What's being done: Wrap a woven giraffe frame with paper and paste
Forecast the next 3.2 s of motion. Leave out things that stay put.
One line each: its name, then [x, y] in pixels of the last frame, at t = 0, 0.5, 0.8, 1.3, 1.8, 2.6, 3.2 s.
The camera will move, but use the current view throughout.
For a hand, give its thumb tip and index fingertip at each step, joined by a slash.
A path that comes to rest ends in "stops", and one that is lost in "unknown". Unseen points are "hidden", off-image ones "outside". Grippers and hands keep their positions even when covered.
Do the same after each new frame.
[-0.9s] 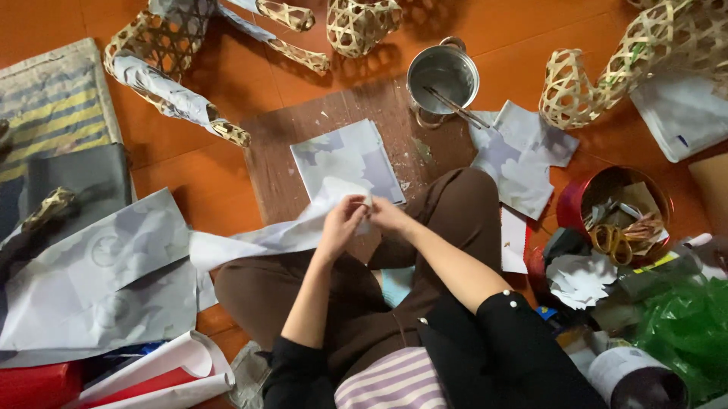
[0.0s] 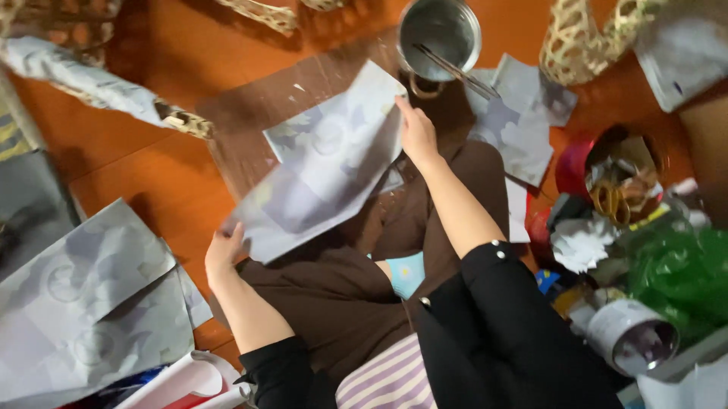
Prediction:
long gray patterned paper sheet: [321, 165] [328, 139] [320, 143] [317, 151] [317, 149] [316, 151] [318, 140]
left hand: [247, 225]/[232, 239] [242, 220]/[229, 209] [237, 215]/[224, 205] [237, 214]/[224, 210] [241, 211]/[230, 208] [240, 212]/[240, 219] [245, 200]/[241, 206]
right hand: [407, 121]/[396, 99] [400, 123]/[399, 110] [480, 143]/[480, 141] [503, 213]/[511, 210] [508, 175]/[511, 171] outside [462, 88]/[474, 41]

